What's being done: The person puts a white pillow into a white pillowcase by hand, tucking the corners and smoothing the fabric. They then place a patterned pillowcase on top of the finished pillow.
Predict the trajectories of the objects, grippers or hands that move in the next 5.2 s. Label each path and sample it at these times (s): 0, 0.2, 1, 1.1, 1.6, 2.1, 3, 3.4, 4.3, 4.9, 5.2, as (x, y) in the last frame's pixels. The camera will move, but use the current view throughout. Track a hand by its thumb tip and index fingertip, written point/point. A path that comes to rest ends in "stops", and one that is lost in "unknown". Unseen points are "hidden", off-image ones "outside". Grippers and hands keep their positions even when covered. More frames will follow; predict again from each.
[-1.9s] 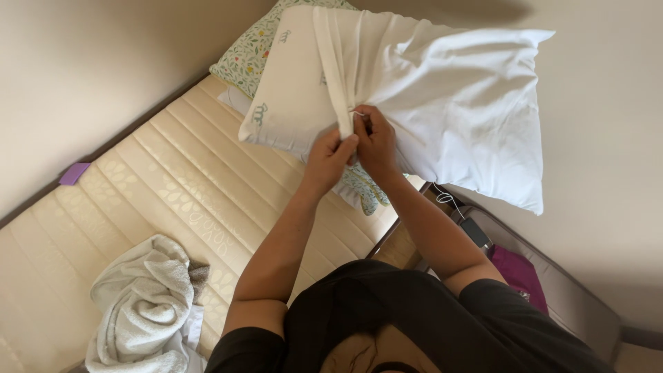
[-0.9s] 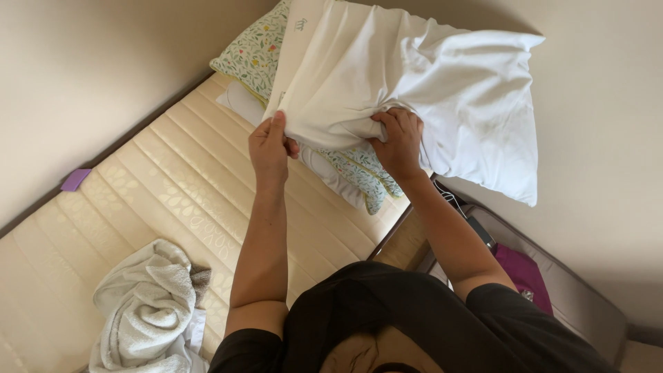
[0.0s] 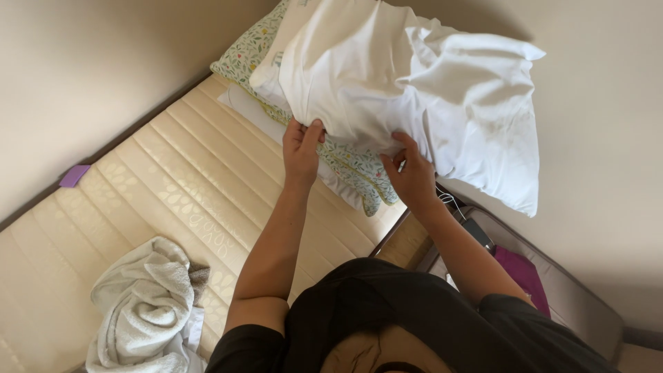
white pillowcase: (414, 93) (418, 89) (431, 46) (427, 38) (482, 56) (455, 56) (440, 53) (432, 51) (452, 48) (454, 55) (453, 55)
white pillow: (272, 67) (273, 63) (207, 56) (206, 45) (219, 49) (212, 41) (186, 35) (182, 36) (227, 64) (229, 73) (226, 72)
left hand: (316, 122)/(317, 122) (315, 123)/(317, 115) (277, 90)/(275, 72) (275, 79)/(275, 62) (294, 76)/(298, 67) (287, 87)/(293, 89) (237, 75)/(227, 91) (241, 81)/(236, 77) (302, 132)/(294, 145) (303, 121)/(313, 115) (300, 123)/(318, 107)
right hand: (382, 159)/(396, 136) (406, 137)/(404, 134) (443, 61)/(439, 60) (457, 56)/(452, 56) (408, 28)/(423, 3) (374, 61)/(386, 18) (358, 61)/(355, 20) (344, 62)/(352, 24) (372, 59)/(373, 19) (373, 68)/(374, 24) (367, 66)/(372, 26)

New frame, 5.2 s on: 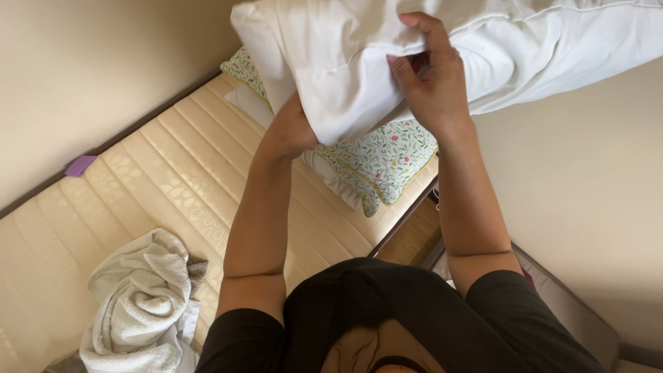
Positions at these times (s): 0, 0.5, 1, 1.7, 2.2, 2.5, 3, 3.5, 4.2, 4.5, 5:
white pillowcase: (477, 52) (480, 51) (490, 48) (481, 43) (485, 37) (491, 36) (485, 41) (486, 38) (480, 41) (467, 46) (456, 47)
white pillow: (262, 50) (268, 63) (266, 34) (262, 30) (245, 12) (263, 31) (254, 26) (230, 8) (249, 24) (243, 17) (261, 24)
left hand: (325, 106)/(344, 93) (330, 124)/(335, 130) (333, 91)/(325, 98) (321, 72)/(335, 87) (320, 61)/(323, 30) (342, 89)/(343, 74) (335, 77)/(340, 87) (285, 62)/(275, 68) (292, 40)/(291, 41) (287, 38)/(286, 43) (306, 61)/(294, 84)
right hand: (393, 57)/(403, 19) (398, 57)/(409, 16) (407, 39)/(425, 5) (391, 44)/outside (386, 48)/(400, 9) (404, 45)/outside (377, 67)/(401, 16) (387, 63)/(416, 4) (410, 11)/(409, 20) (389, 13)/(388, 18) (345, 49)/(356, 6)

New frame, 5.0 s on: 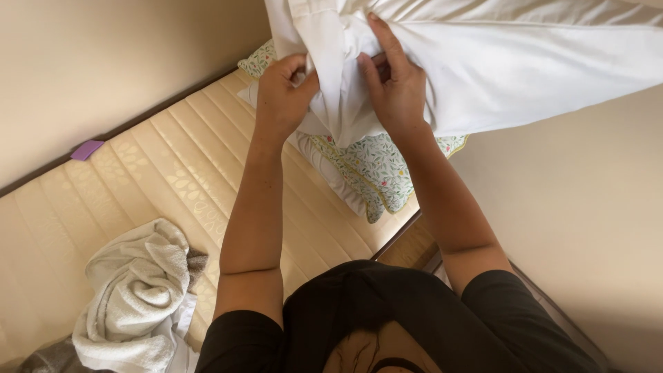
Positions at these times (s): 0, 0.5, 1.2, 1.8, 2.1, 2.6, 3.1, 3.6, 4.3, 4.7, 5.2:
white pillowcase: (466, 62) (464, 68) (488, 73) (535, 101) (539, 113) (498, 89) (508, 97) (501, 90) (482, 97) (502, 99) (504, 112)
white pillow: (285, 31) (292, 54) (293, 50) (317, 28) (318, 31) (298, 53) (304, 46) (295, 38) (299, 33) (311, 45) (314, 58)
left hand: (324, 68)/(312, 89) (332, 108)/(336, 105) (323, 87)/(313, 102) (355, 71)/(349, 75) (343, 77)/(333, 86) (334, 102)/(333, 89) (319, 99)/(324, 82) (331, 61)/(341, 87) (354, 70)/(360, 21) (352, 111)/(359, 86) (340, 104)/(333, 98)
right hand: (362, 59)/(375, 19) (368, 59)/(370, 29) (416, 47)/(426, 46) (488, 34)/(492, 46) (521, 37)/(523, 50) (440, 30)/(447, 41) (456, 35)/(469, 46) (432, 55)/(447, 62) (385, 70)/(419, 13) (442, 47)/(446, 41) (444, 68)/(465, 77)

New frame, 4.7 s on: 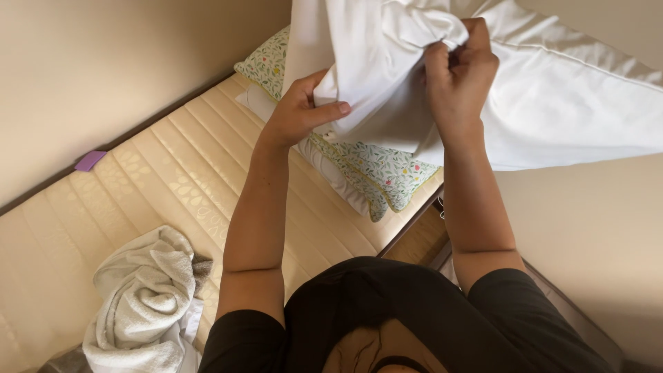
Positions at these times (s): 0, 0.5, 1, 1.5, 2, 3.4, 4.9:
white pillowcase: (502, 93) (505, 107) (506, 91) (500, 73) (462, 59) (457, 26) (411, 98)
white pillow: (308, 44) (311, 57) (306, 56) (302, 51) (277, 60) (289, 32) (284, 92)
left hand: (351, 109)/(357, 84) (339, 102)/(331, 97) (343, 102)/(347, 88) (356, 86)/(348, 104) (315, 84)/(319, 74) (355, 57)/(359, 63) (323, 108)/(325, 92)
right hand: (441, 42)/(444, 36) (443, 64)/(464, 73) (438, 58)/(458, 58) (428, 47)/(452, 34) (393, 110)/(435, 94) (454, 54)/(454, 51) (339, 126)/(344, 121)

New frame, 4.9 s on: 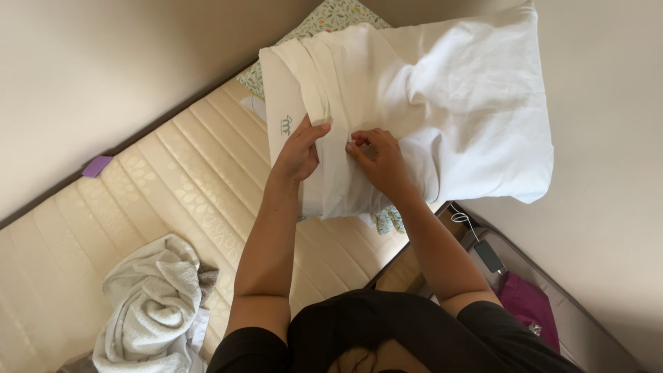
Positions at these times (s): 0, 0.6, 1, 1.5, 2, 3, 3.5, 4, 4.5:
white pillowcase: (430, 114) (428, 117) (438, 120) (440, 133) (442, 137) (429, 107) (431, 111) (454, 118) (448, 112)
white pillow: (285, 109) (294, 113) (304, 125) (303, 137) (305, 143) (304, 106) (301, 96) (338, 94) (345, 96)
left hand: (328, 125)/(331, 105) (320, 178)/(329, 143) (346, 177)/(349, 168) (343, 163)/(348, 177) (345, 189)/(348, 172) (322, 177)/(326, 168) (317, 177)/(320, 176) (371, 158)/(394, 140) (394, 151)/(408, 145)
right hand: (346, 146)/(352, 138) (366, 161)/(369, 154) (359, 188)/(358, 178) (367, 195)/(361, 185) (370, 188)/(369, 180) (409, 138)/(410, 142) (428, 136)/(428, 138) (405, 177)/(437, 152) (456, 150)/(455, 148)

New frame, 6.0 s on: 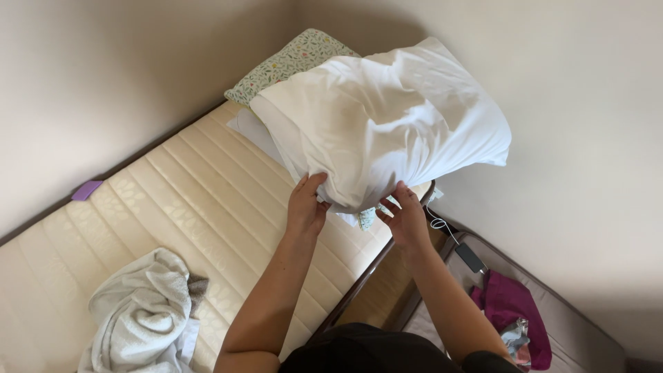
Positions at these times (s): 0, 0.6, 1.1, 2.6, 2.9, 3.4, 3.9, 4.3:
white pillowcase: (383, 119) (400, 143) (405, 150) (407, 307) outside outside (282, 319) (321, 269)
white pillow: (278, 130) (297, 149) (297, 168) (235, 251) (142, 338) outside (101, 298) (199, 231)
left hand: (328, 174)/(322, 166) (358, 201)/(355, 173) (343, 194)/(345, 194) (325, 305)/(340, 306) outside outside (249, 314)/(260, 332) (303, 257)/(301, 276)
right hand: (400, 182)/(398, 188) (398, 196)/(390, 187) (389, 203)/(381, 202) outside/(415, 341) outside outside (337, 336)/(307, 315) (358, 262)/(328, 250)

